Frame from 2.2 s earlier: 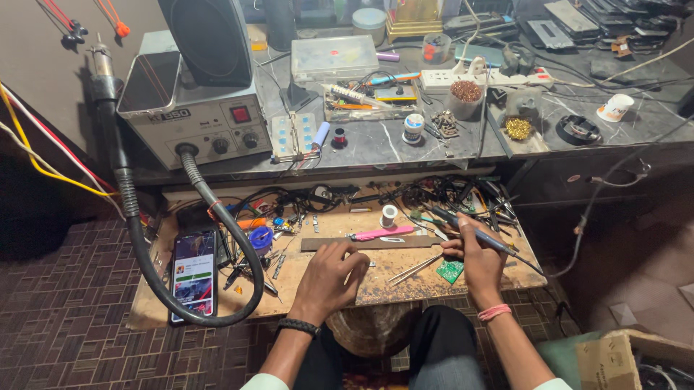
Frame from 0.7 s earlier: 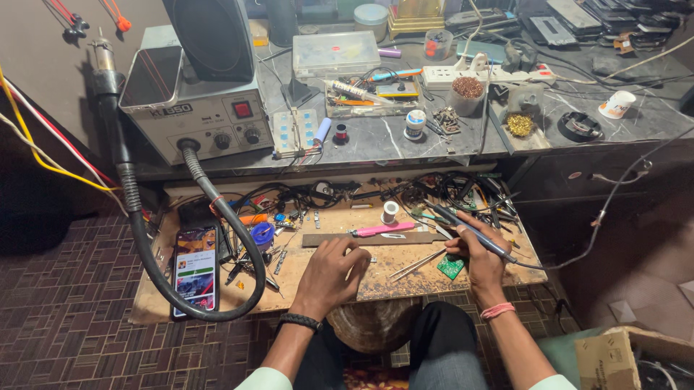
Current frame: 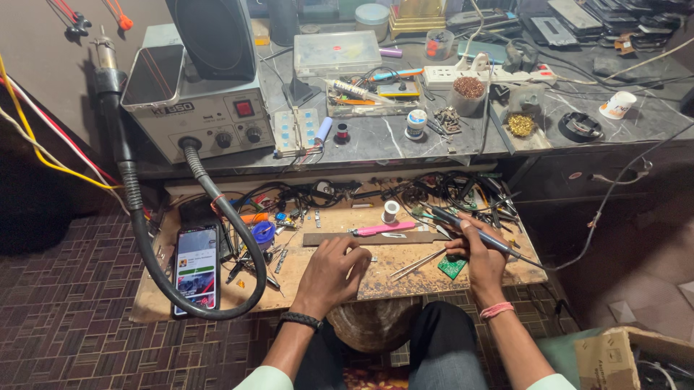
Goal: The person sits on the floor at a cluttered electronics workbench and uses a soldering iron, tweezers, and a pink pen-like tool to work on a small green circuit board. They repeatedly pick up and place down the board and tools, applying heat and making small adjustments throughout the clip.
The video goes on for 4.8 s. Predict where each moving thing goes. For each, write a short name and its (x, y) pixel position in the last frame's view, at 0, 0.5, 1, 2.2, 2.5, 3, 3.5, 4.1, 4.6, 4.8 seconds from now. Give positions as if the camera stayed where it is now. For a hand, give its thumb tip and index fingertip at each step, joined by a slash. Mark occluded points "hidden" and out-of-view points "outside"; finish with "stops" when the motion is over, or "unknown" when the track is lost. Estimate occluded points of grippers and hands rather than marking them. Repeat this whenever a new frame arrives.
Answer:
blue-grey soldering iron: (475, 232) (477, 232) (474, 232) (477, 233) (487, 241) (439, 260) (440, 260) (439, 266) stops
right hand: (465, 223)/(461, 214) (470, 223)/(463, 215) (465, 223)/(461, 214) (470, 223)/(465, 216) (466, 227)/(471, 226) (410, 259)/(410, 254) (409, 254)/(412, 260) (408, 263)/(409, 253) (408, 272)/(404, 259) (407, 272)/(404, 259)

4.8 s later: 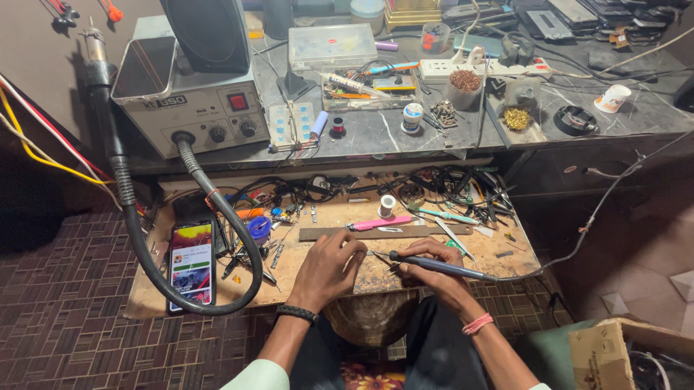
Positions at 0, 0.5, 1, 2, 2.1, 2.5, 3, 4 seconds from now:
blue-grey soldering iron: (434, 264) (434, 262) (437, 256) (442, 252) (458, 253) (457, 226) (466, 221) (471, 217)
right hand: (404, 267)/(400, 254) (404, 263)/(403, 252) (405, 255)/(406, 254) (409, 248)/(412, 248) (426, 234)/(428, 233) (428, 210)/(434, 204) (433, 203)/(434, 206) (442, 205)/(444, 198)

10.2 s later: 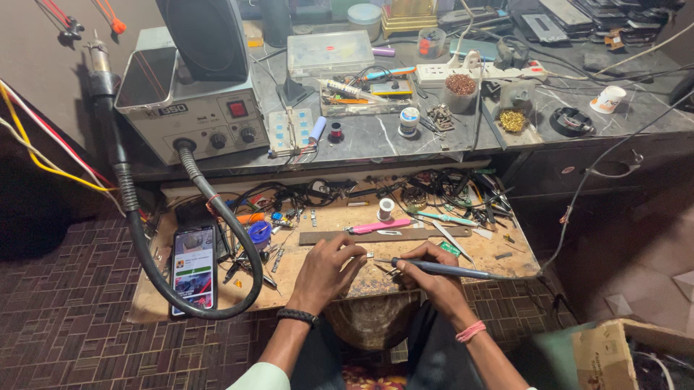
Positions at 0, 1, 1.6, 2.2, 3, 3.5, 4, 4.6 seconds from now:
blue-grey soldering iron: (436, 268) (610, 101) (600, 108) (610, 103) (570, 102) (566, 91) (565, 94) (563, 102)
right hand: (400, 264)/(404, 262) (572, 87)/(575, 86) (573, 91)/(573, 97) (582, 92)/(583, 91) (538, 96)/(539, 100) (537, 89)/(538, 95) (538, 86)/(536, 91) (533, 97)/(531, 93)

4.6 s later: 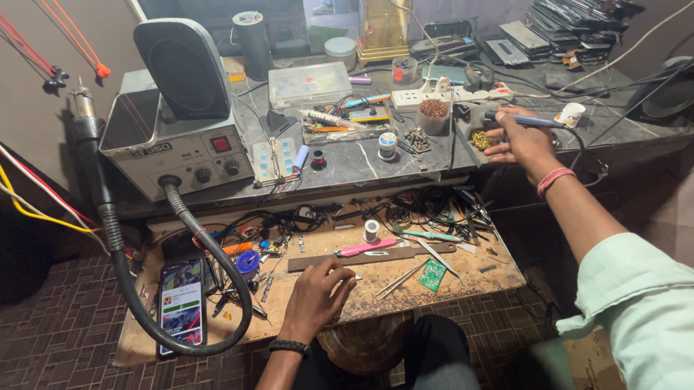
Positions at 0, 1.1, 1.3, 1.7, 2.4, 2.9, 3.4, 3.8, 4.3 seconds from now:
teal and white toothbrush: (429, 235) (429, 235) (429, 235) (421, 232) (436, 253) (420, 267) (381, 280) (373, 292) (365, 293)
right hand: (500, 116)/(498, 112) (439, 245)/(440, 241) (437, 240)/(438, 232) (433, 236)/(435, 230) (436, 255)/(437, 253) (411, 271)/(414, 260) (387, 296)/(381, 274) (377, 304)/(372, 287) (372, 307)/(368, 288)

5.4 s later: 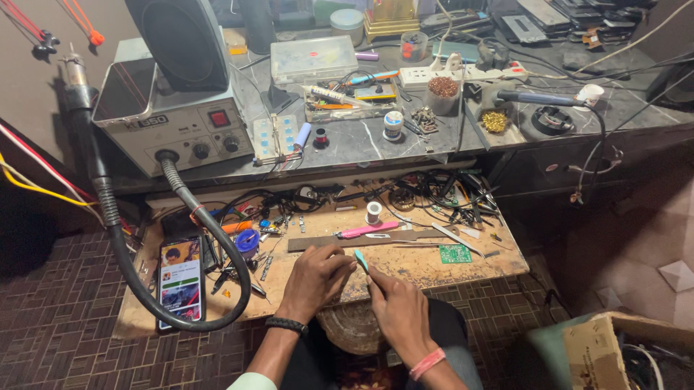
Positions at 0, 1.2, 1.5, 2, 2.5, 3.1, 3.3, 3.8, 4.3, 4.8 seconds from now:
teal and white toothbrush: (368, 272) (361, 274) (391, 249) (422, 232) (431, 233) stops
pink pen-like craft knife: (369, 230) (369, 230) (369, 230) (369, 230) (364, 233) (364, 225) (394, 212) (397, 243) (404, 249) (405, 252)
right hand: (371, 282)/(369, 268) (369, 282)/(368, 271) (398, 258)/(399, 245) (419, 229)/(420, 216) (378, 237)/(377, 226) (383, 231)/(387, 219) (387, 230)/(397, 225) (395, 251)/(388, 249) (387, 244)/(376, 244) (373, 260)/(378, 261)

